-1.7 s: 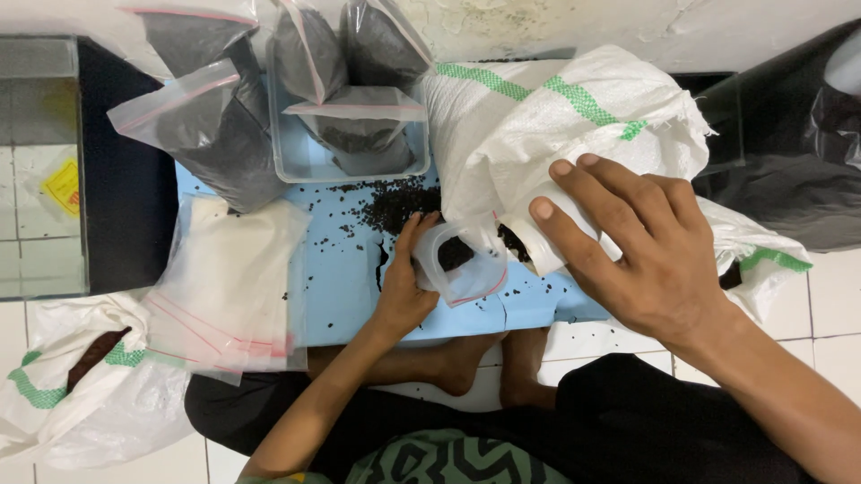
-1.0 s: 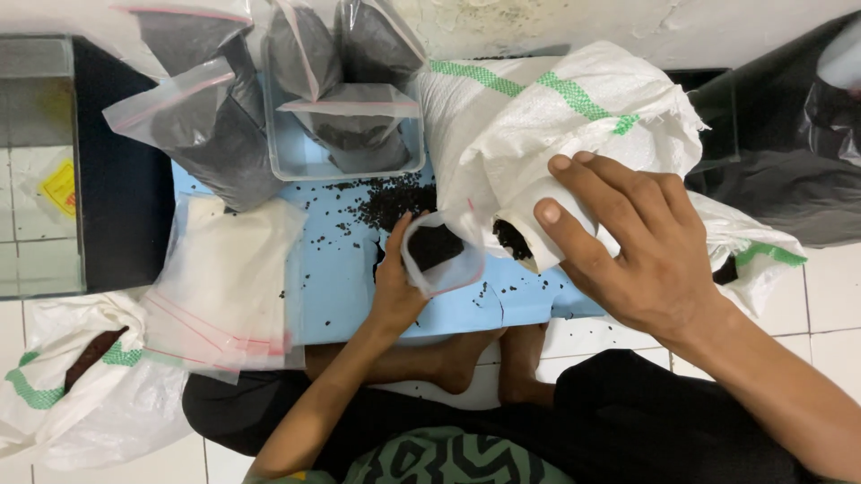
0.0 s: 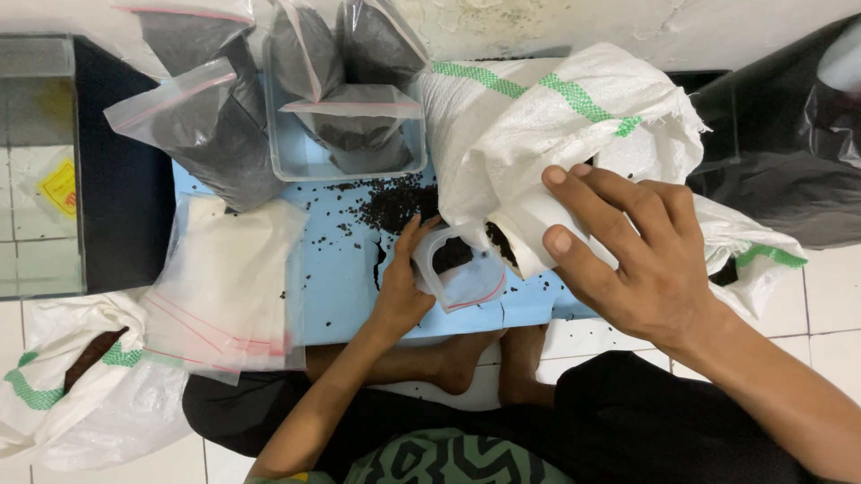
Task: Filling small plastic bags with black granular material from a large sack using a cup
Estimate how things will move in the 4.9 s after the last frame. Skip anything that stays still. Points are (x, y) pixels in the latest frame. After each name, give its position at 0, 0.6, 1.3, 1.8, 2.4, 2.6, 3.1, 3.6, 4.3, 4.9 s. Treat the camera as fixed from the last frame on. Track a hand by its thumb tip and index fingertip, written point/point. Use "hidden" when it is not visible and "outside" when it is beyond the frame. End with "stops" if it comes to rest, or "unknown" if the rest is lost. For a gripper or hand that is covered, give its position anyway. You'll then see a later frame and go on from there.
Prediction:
white plastic cup: (535, 229) (537, 237) (534, 248) (533, 246) (537, 240) (538, 241) (536, 243) (537, 239) stops
right hand: (565, 212)/(553, 230) (544, 236)/(528, 239) (552, 249)/(533, 246) (553, 240)/(537, 244) (556, 237)/(531, 236) (559, 230)/(523, 224) (557, 233)/(520, 228) (555, 226)/(530, 229) (557, 230)/(533, 232) (564, 225)/(527, 226)

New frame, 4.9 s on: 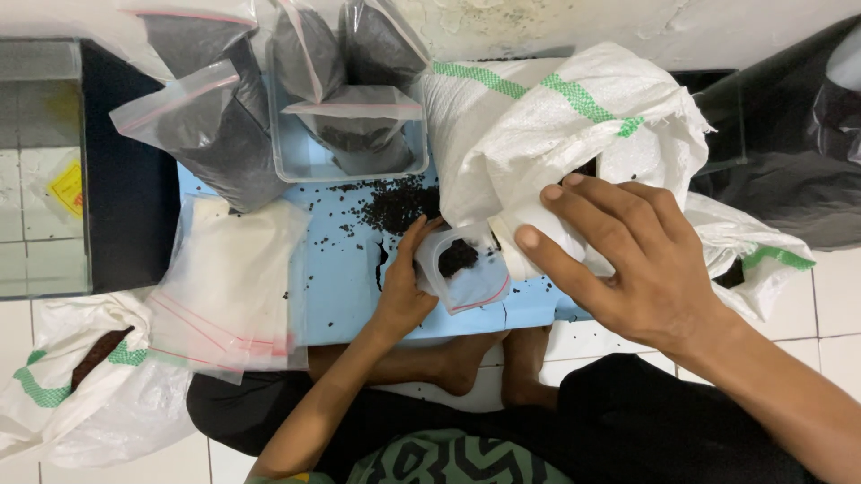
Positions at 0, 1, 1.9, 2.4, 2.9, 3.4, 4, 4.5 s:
white plastic cup: (537, 237) (534, 237) (550, 238) (547, 212) hidden hidden (639, 194) (525, 197)
small clear zip bag with black granules: (463, 268) (461, 268) (450, 265) (452, 271) (445, 273) (450, 273) (452, 264) (452, 265)
right hand: (563, 226)/(525, 228) (551, 224)/(512, 225) (555, 232)/(531, 230) (545, 250)/(548, 166) (590, 120)/(576, 111) (544, 184)/(533, 174) (680, 232)/(599, 181) (545, 236)/(491, 146)

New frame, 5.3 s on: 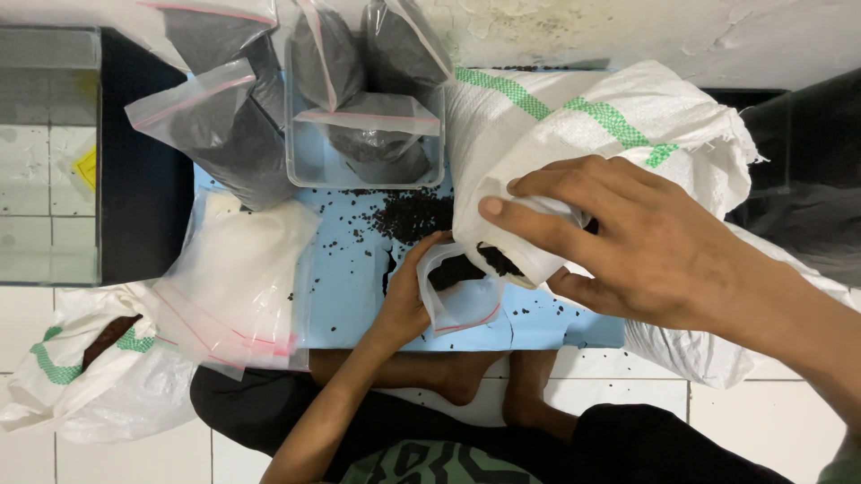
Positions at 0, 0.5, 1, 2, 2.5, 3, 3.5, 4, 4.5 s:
white plastic cup: (530, 245) (532, 245) (530, 242) (534, 268) (540, 254) (535, 257) (525, 257) (518, 261) (516, 260)
left hand: (459, 287)/(440, 232) (460, 286)/(439, 233) (458, 286)/(440, 234) (460, 290)/(423, 253) (461, 309)/(425, 230) (458, 302)/(411, 228) (456, 306)/(415, 233) stops
right hand: (542, 271)/(494, 208) (548, 270)/(500, 212) (544, 274)/(496, 219) (550, 303)/(505, 244) (551, 268)/(524, 218) (543, 280)/(514, 226) (533, 278)/(497, 236) (525, 271)/(483, 244) (524, 276)/(482, 244)

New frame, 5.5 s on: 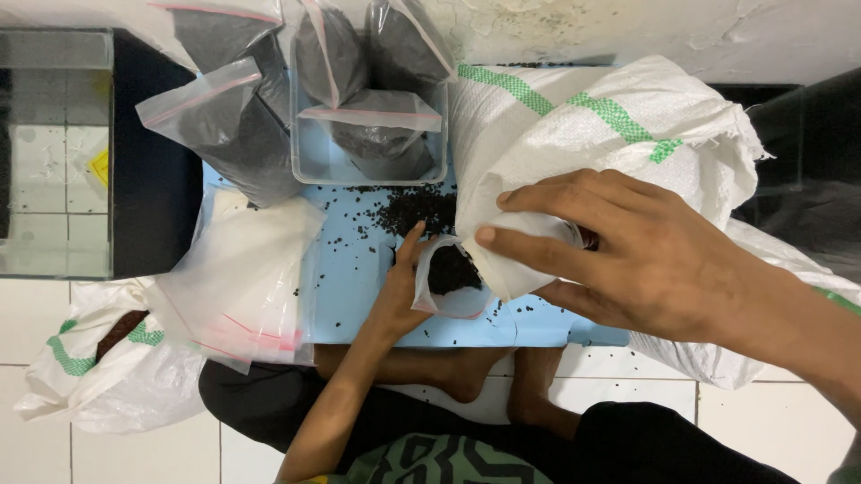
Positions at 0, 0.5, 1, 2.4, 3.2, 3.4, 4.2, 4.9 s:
right hand: (527, 279)/(488, 234) (528, 271)/(484, 235) (529, 282)/(484, 244) (515, 295)/(479, 243) (521, 284)/(493, 209) (528, 279)/(490, 221) (526, 274)/(484, 240) (518, 260)/(480, 245)

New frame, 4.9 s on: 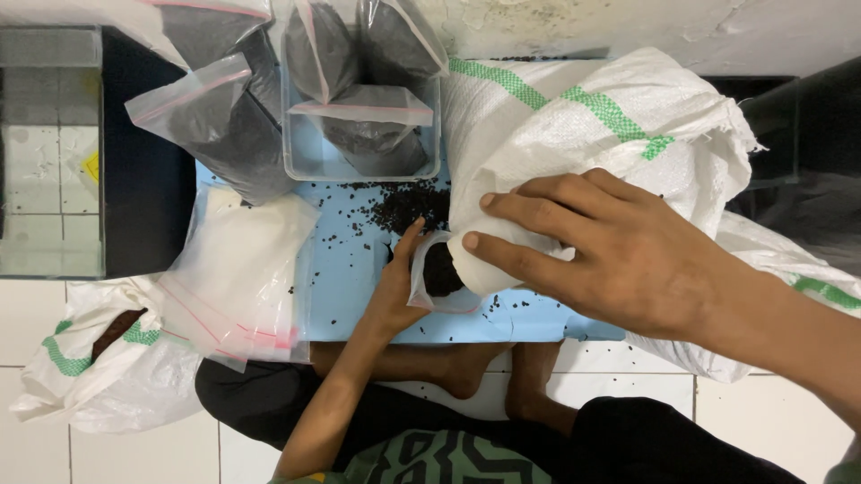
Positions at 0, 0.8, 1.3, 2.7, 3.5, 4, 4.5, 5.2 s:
white plastic cup: (503, 253) (574, 233) (603, 146) hidden (618, 222) (663, 250) (542, 277) (515, 260)
small clear zip bag with black granules: (441, 274) (421, 285) (438, 284) (441, 287) (434, 269) (438, 272) (448, 272) (450, 280)
left hand: (456, 301)/(417, 221) (435, 288)/(428, 247) (449, 291)/(422, 228) (415, 251)/(421, 218) (453, 282)/(413, 207) (452, 293)/(406, 217) (430, 283)/(416, 222) (460, 305)/(439, 231)
right hand: (510, 253)/(471, 239) (599, 295)/(545, 186) (633, 150)/(608, 146) (555, 239)/(546, 195) (577, 258)/(568, 201) (632, 317)/(605, 229) (522, 325)/(535, 223) (513, 285)/(529, 215)

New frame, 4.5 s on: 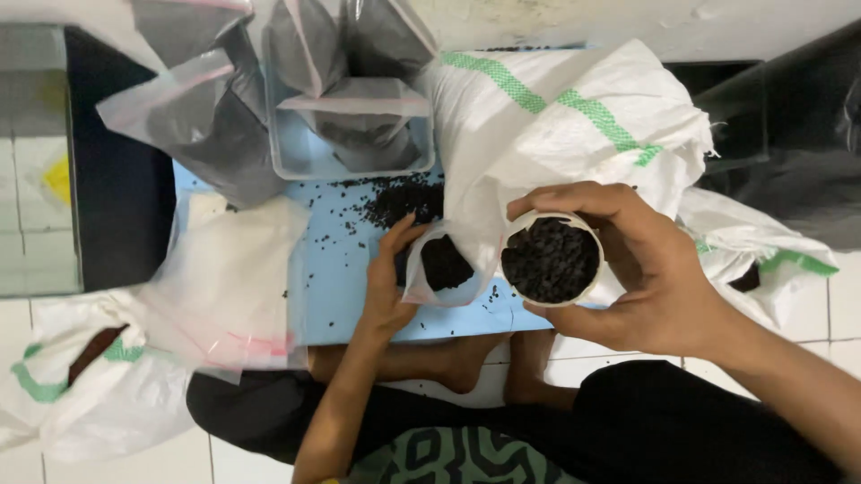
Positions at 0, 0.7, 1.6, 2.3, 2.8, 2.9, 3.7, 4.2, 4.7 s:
white plastic cup: (552, 258) (521, 244) (508, 239) stops
left hand: (429, 277)/(409, 217) (458, 298)/(432, 225) (456, 291)/(429, 227) (405, 323)/(388, 268) (436, 315)/(407, 281) (464, 332)/(372, 244) (446, 282)/(403, 241) (454, 292)/(419, 236) (454, 293)/(418, 234)
right hand: (533, 309)/(543, 204) (519, 271)/(535, 197) (502, 257)/(500, 203) (507, 256)/(503, 200) (508, 247)/(507, 202) (511, 244)/(508, 198) (513, 260)/(501, 218) (509, 255)/(500, 209) (512, 246)/(502, 211)

